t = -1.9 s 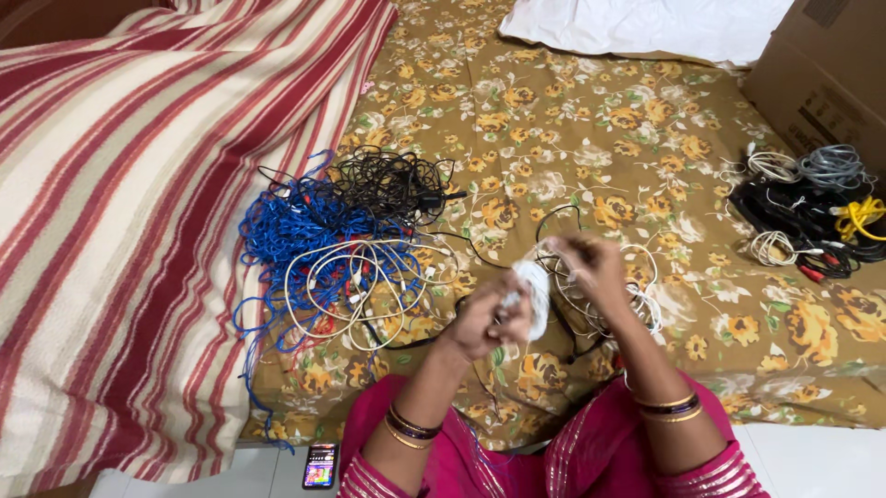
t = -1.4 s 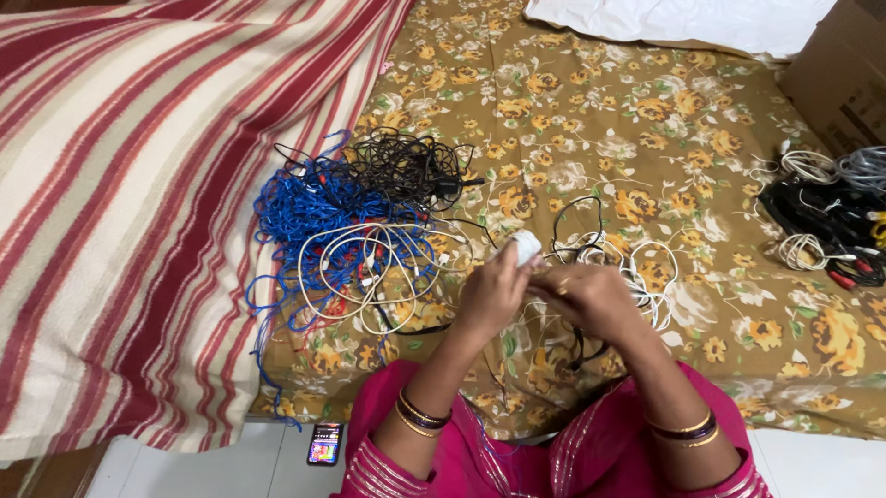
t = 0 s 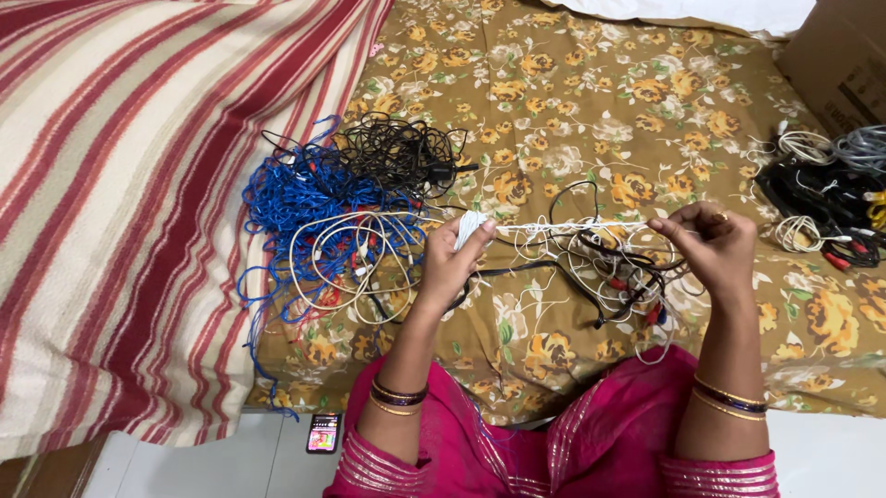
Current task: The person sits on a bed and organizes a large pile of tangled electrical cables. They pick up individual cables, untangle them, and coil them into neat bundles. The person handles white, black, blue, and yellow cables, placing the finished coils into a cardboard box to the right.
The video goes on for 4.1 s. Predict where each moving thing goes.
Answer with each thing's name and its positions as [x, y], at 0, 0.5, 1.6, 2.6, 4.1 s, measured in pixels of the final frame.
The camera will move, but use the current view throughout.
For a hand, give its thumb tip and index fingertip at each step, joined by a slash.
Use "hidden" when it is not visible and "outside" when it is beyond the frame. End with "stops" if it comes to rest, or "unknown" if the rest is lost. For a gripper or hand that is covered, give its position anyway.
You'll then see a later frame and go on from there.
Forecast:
white cord bundle: [472, 228] [484, 237] [442, 221] [437, 222] [410, 221]
black cable with colored plugs: [609, 284] [609, 284] [609, 284] [597, 298] [642, 255]
left hand: [488, 226]/[491, 234] [499, 236]/[504, 237] [440, 218]/[453, 204] [400, 214]/[416, 213] [367, 215]/[387, 216]
right hand: [656, 222]/[665, 223] [540, 272]/[536, 259] [523, 291]/[508, 272] [624, 235]/[619, 235] [710, 184]/[781, 152]

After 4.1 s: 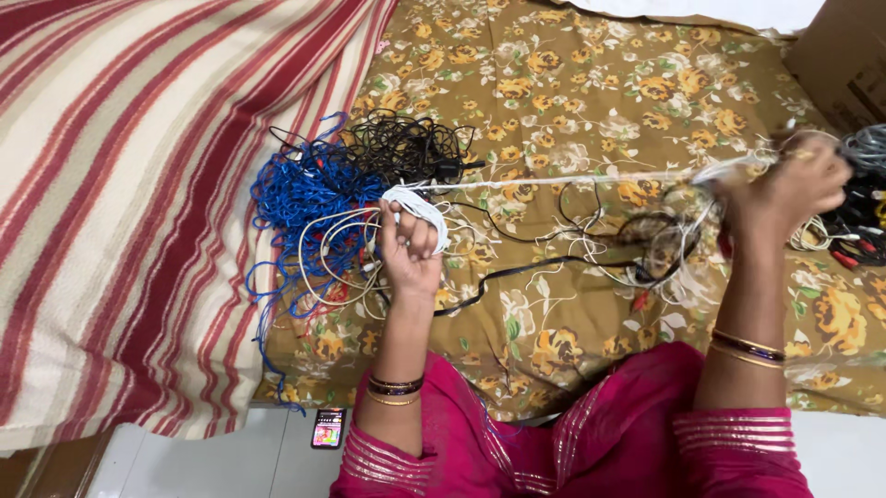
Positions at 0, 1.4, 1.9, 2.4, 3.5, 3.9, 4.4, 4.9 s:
white cord bundle: [418, 214] [451, 210] [444, 222] [479, 236] [500, 247] [497, 234] [459, 228] [495, 245]
black cable with colored plugs: [651, 252] [565, 341] [589, 302] [572, 316] [572, 316] [572, 316] [572, 316] [554, 307]
left hand: [376, 207]/[396, 209] [463, 217]/[470, 214] [443, 222]/[440, 220] [446, 210]/[464, 222] [472, 236]/[506, 246] [496, 247]/[500, 232] [439, 220]/[458, 197] [517, 273]/[506, 250]
right hand: [721, 181]/[795, 150] [512, 301]/[495, 287] [584, 261]/[595, 250] [544, 272]/[545, 213] [538, 235]/[531, 232] [552, 256]/[541, 247] [518, 289]/[502, 277] [567, 262]/[560, 255]

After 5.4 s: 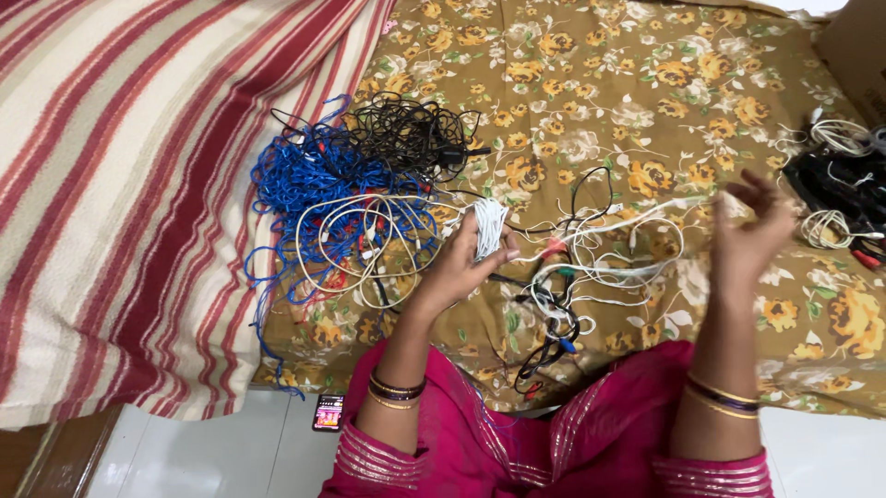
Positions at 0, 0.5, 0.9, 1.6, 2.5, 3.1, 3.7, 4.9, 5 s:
white cord bundle: [487, 228] [503, 239] [462, 220] [432, 210] [533, 262] [426, 212] [537, 275] [446, 219] [442, 219]
black cable with colored plugs: [552, 315] [552, 315] [552, 315] [552, 315] [563, 329] [618, 286] [666, 246] [622, 283] [609, 267]
left hand: [511, 254]/[501, 220] [514, 248]/[522, 230] [430, 212]/[456, 201] [423, 226]/[451, 193] [550, 291]/[527, 270] [445, 212]/[438, 205] [537, 285]/[544, 287] [443, 207]/[449, 231] [437, 206]/[447, 228]
right hand: [718, 196]/[750, 173] [555, 255]/[550, 250] [529, 274]/[519, 271] [536, 289]/[525, 276] [556, 279]/[548, 268] [646, 262]/[646, 257] [790, 111]/[786, 113] [626, 272]/[616, 250] [650, 254]/[642, 239]

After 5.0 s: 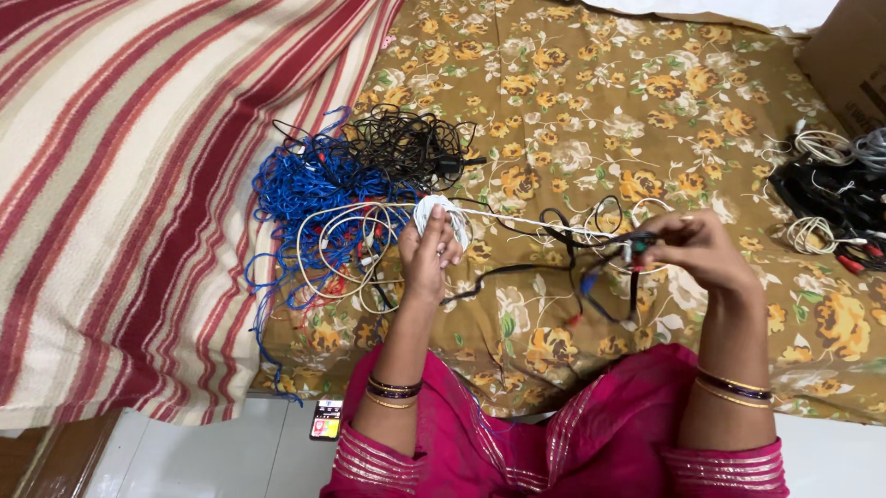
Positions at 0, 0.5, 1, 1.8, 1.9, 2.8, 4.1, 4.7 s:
white cord bundle: [442, 221] [413, 219] [503, 248] [531, 284] [527, 279] [525, 263] [558, 296] [567, 284]
black cable with colored plugs: [604, 267] [633, 255] [640, 249] stops
left hand: [437, 208]/[446, 230] [397, 201]/[412, 219] [491, 227]/[502, 247] [526, 251]/[541, 283] [518, 241]/[535, 281] [489, 230]/[475, 210] [527, 308]/[540, 283] [535, 277]/[536, 269]
right hand: [643, 255]/[635, 241] [680, 231]/[672, 218] [534, 258]/[529, 222] [536, 302]/[519, 253] [536, 294]/[518, 258] [552, 261]/[545, 238] [569, 257]/[570, 250] [564, 236]/[564, 230]

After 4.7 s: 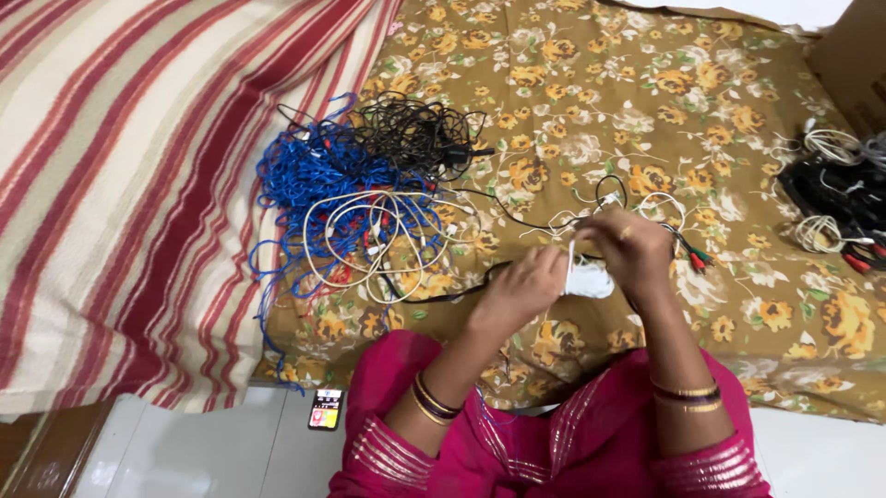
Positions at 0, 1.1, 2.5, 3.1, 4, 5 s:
white cord bundle: [584, 281] [540, 272] [529, 295] [532, 291] [526, 285] [521, 287]
left hand: [550, 272]/[553, 263] [551, 303]/[528, 262] [519, 300]/[523, 298] [525, 296]/[516, 287] [522, 293]/[523, 283] [519, 287]/[513, 286]
right hand: [585, 231]/[585, 226] [552, 273]/[555, 264] [543, 293]/[552, 280] [546, 287]/[543, 275] [544, 297]/[545, 286] [532, 305]/[541, 289]

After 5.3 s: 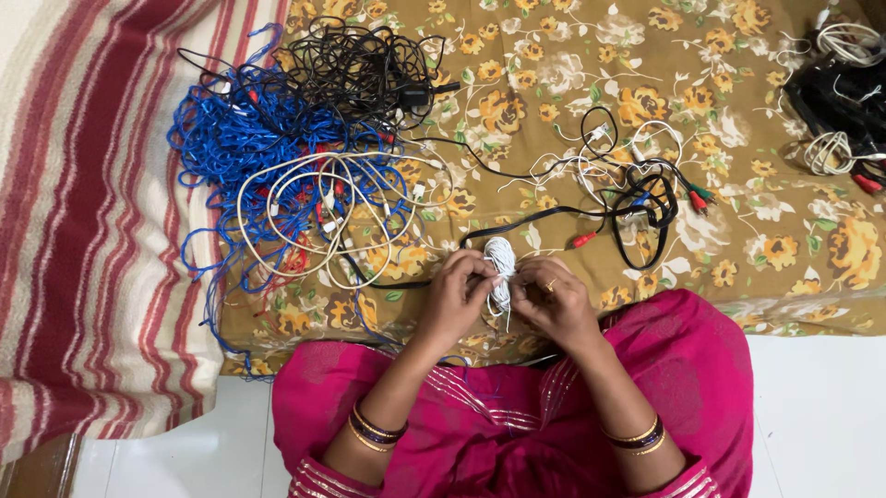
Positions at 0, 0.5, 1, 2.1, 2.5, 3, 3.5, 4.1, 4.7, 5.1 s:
white cord bundle: [500, 274] [501, 274] [505, 276] [518, 273] [543, 282] [691, 250] [671, 312] outside outside outside
left hand: [498, 279]/[488, 275] [499, 280]/[492, 275] [501, 278]/[492, 265] [503, 281]/[499, 279] [507, 288]/[500, 288] [477, 257]/[474, 244] [589, 301]/[578, 293] [616, 297]/[614, 286] [647, 285]/[637, 276] [631, 278]/[636, 273]
right hand: [513, 292]/[523, 277] [513, 289]/[522, 278] [519, 285]/[520, 280] [500, 293]/[524, 244] [530, 296]/[548, 240] [694, 242]/[686, 220] [664, 302]/[666, 244] [872, 160]/outside [674, 296]/[678, 253] [804, 264]/[798, 247]

